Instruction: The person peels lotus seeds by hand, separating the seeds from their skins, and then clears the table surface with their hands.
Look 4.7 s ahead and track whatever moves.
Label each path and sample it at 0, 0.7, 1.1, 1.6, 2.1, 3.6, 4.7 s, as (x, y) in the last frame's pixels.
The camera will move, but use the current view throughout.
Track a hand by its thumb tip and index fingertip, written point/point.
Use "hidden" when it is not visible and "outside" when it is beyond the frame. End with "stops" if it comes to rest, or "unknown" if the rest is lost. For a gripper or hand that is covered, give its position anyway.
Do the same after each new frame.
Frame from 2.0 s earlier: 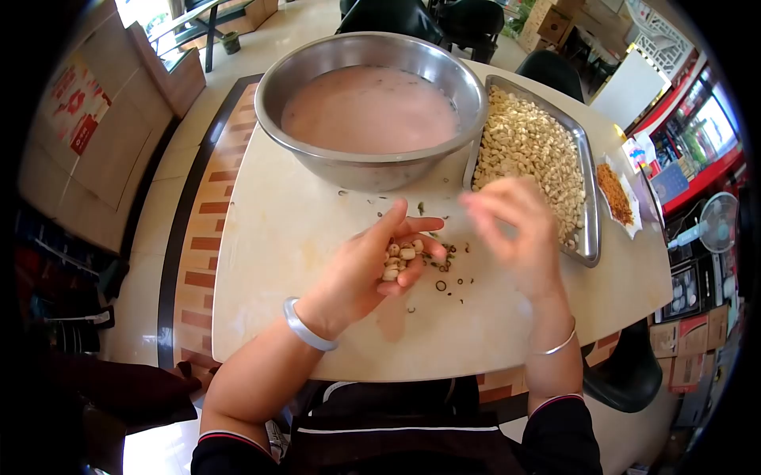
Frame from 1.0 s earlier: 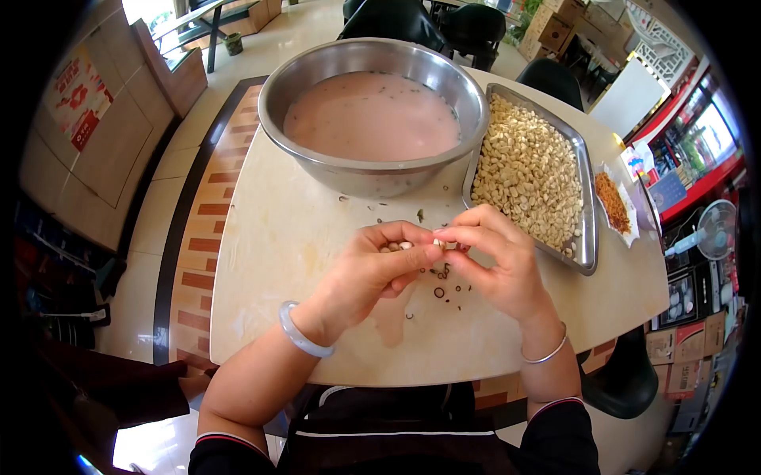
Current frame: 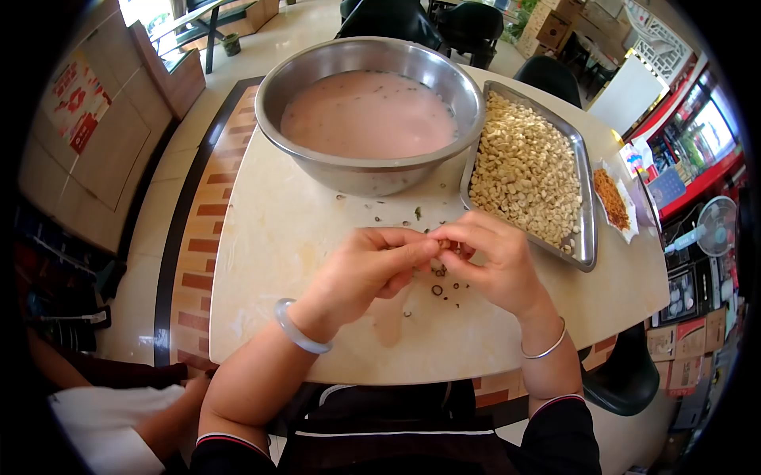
handful of lotus seeds: (391, 253) (394, 269) (393, 270) (392, 270) hidden hidden (396, 284)
left hand: (425, 234)/(436, 249) (413, 219)/(442, 245) (419, 233)/(432, 249) (416, 234)/(434, 250) (424, 239)/(432, 253) (427, 239)/(431, 250) (403, 199)/(443, 245)
right hand: (445, 247)/(437, 225) (432, 253)/(429, 239) (448, 235)/(449, 231) (437, 250)/(432, 233) (443, 248)/(439, 231) (439, 251)/(436, 237) (425, 272)/(420, 256)

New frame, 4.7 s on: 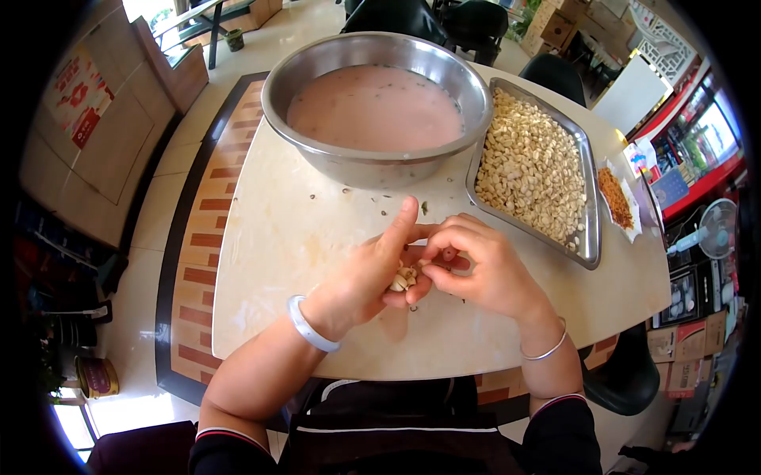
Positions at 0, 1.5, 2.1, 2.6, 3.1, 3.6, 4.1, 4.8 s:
handful of lotus seeds: (403, 278) (395, 259) hidden hidden (396, 259) (392, 259) hidden hidden
left hand: (412, 193)/(451, 240) (388, 192)/(426, 222) (433, 228)/(438, 242) (426, 223)/(437, 242) (383, 183)/(436, 219) (406, 196)/(434, 228) (432, 226)/(438, 231) (425, 223)/(440, 228)
right hand: (432, 266)/(427, 250) (405, 270)/(412, 257) (445, 242)/(438, 224) (446, 237)/(443, 222) (471, 219)/(470, 201) (440, 233)/(441, 219) (449, 234)/(453, 226) (457, 227)/(454, 219)

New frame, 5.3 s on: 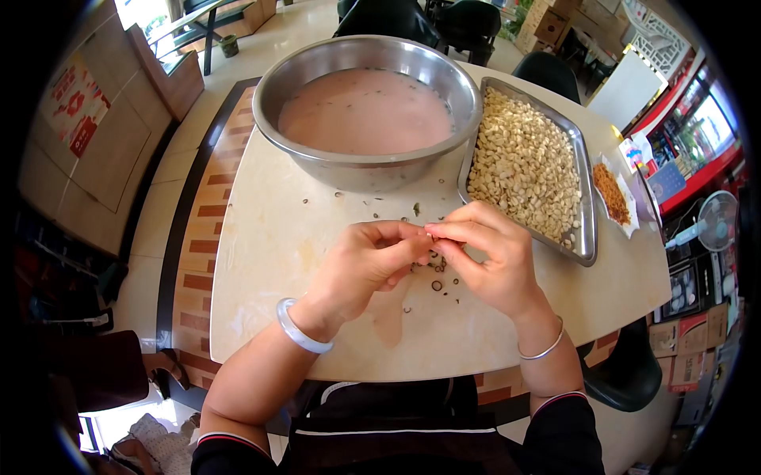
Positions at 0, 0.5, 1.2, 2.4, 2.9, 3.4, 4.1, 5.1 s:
pale lotus seed: (429, 235) (446, 229) hidden hidden hidden hidden hidden hidden
pale lotus seed: hidden hidden hidden hidden (429, 226) (428, 235) (455, 215) (425, 225)
left hand: (425, 238)/(430, 248) (421, 226)/(436, 248) (356, 188)/(421, 215) (360, 173)/(426, 210) (408, 211)/(426, 236) (417, 237)/(426, 247) (409, 237)/(430, 250) (412, 228)/(427, 242)
right hand: (441, 242)/(435, 229) (457, 228)/(453, 214) (388, 272)/(386, 260) (490, 192)/(490, 176) (435, 231)/(430, 213) (437, 241)/(427, 222) (456, 220)/(444, 213) (439, 238)/(437, 217)

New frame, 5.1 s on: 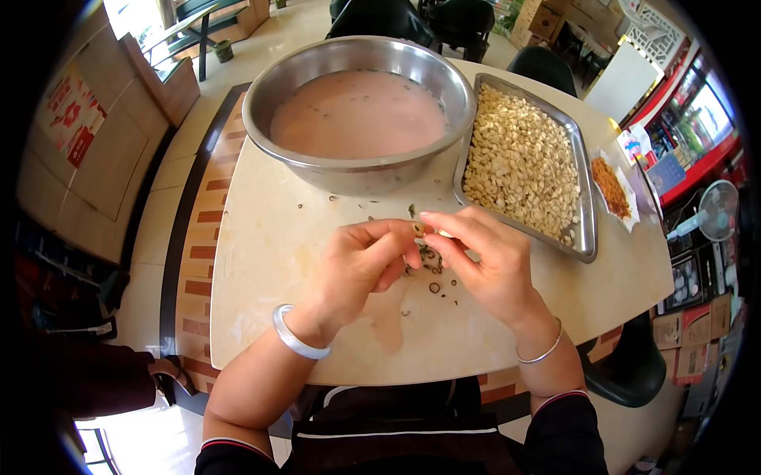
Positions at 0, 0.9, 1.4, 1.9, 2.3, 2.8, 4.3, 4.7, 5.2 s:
pale lotus seed: (419, 228) (438, 233) hidden hidden hidden hidden hidden hidden hidden
pale lotus seed: hidden hidden hidden hidden hidden hidden (408, 245) (420, 228) (427, 228)
left hand: (405, 231)/(422, 244) (407, 221)/(427, 245) (356, 182)/(411, 211) (394, 213)/(413, 229) (402, 223)/(409, 230) (407, 229)/(414, 241) (388, 220)/(407, 230) (408, 228)/(417, 242) (416, 237)/(417, 234)
right hand: (433, 241)/(430, 219) (448, 232)/(444, 207) (391, 282)/(391, 265) (422, 242)/(419, 222) (422, 245)/(411, 222) (425, 239)/(419, 223) (415, 255)/(404, 239) (432, 234)/(420, 218) (430, 242)/(422, 225)

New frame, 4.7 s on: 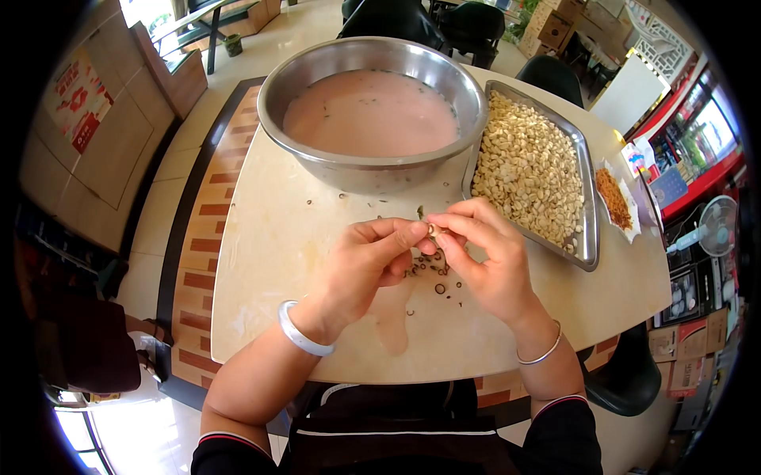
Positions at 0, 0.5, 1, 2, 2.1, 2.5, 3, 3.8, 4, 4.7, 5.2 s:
pale lotus seed: hidden hidden hidden hidden hidden (427, 248) (449, 227) (435, 238) (431, 240) (429, 239) (447, 234)
left hand: (421, 228)/(428, 243) (428, 238)/(428, 235) (420, 229)/(429, 235) (396, 204)/(430, 227) (390, 193)/(431, 214) (391, 199)/(425, 214) (428, 238)/(429, 234) (425, 239)/(428, 240) (420, 233)/(428, 239) (425, 245)/(426, 240) (410, 240)/(414, 247)
right hand: (443, 236)/(433, 219) (441, 243)/(435, 226) (446, 243)/(447, 226) (527, 185)/(525, 162) (522, 185)/(521, 163) (426, 256)/(429, 242) (446, 236)/(444, 222) (442, 252)/(438, 240) (447, 246)/(433, 233) (442, 245)/(429, 226) (453, 242)/(437, 229)

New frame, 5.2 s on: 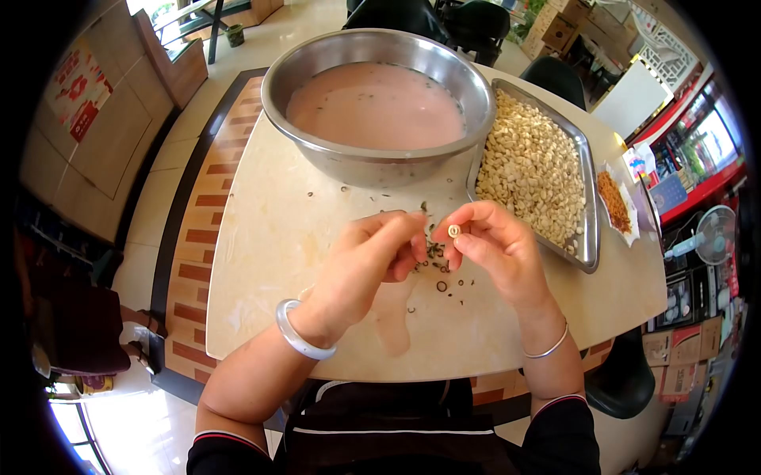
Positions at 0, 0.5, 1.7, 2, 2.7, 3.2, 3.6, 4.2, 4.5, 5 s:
pale lotus seed: hidden hidden (410, 248) (428, 249) (441, 240) (451, 233) (547, 173) hidden hidden hidden
left hand: (416, 236)/(420, 243) (432, 233)/(434, 243) (388, 179)/(441, 210) (393, 191)/(436, 211) (434, 230)/(441, 238) (431, 224)/(442, 240) (431, 228)/(438, 229) (430, 258)/(434, 246) (454, 244)/(450, 229) (386, 121)/(421, 135)
right hand: (460, 239)/(444, 225) (457, 236)/(450, 220) (507, 193)/(509, 177) (429, 256)/(433, 241) (447, 239)/(442, 224) (452, 240)/(454, 224) (548, 180)/(549, 161) (499, 179)/(494, 167) (384, 130)/(381, 125) (388, 143)/(389, 136)

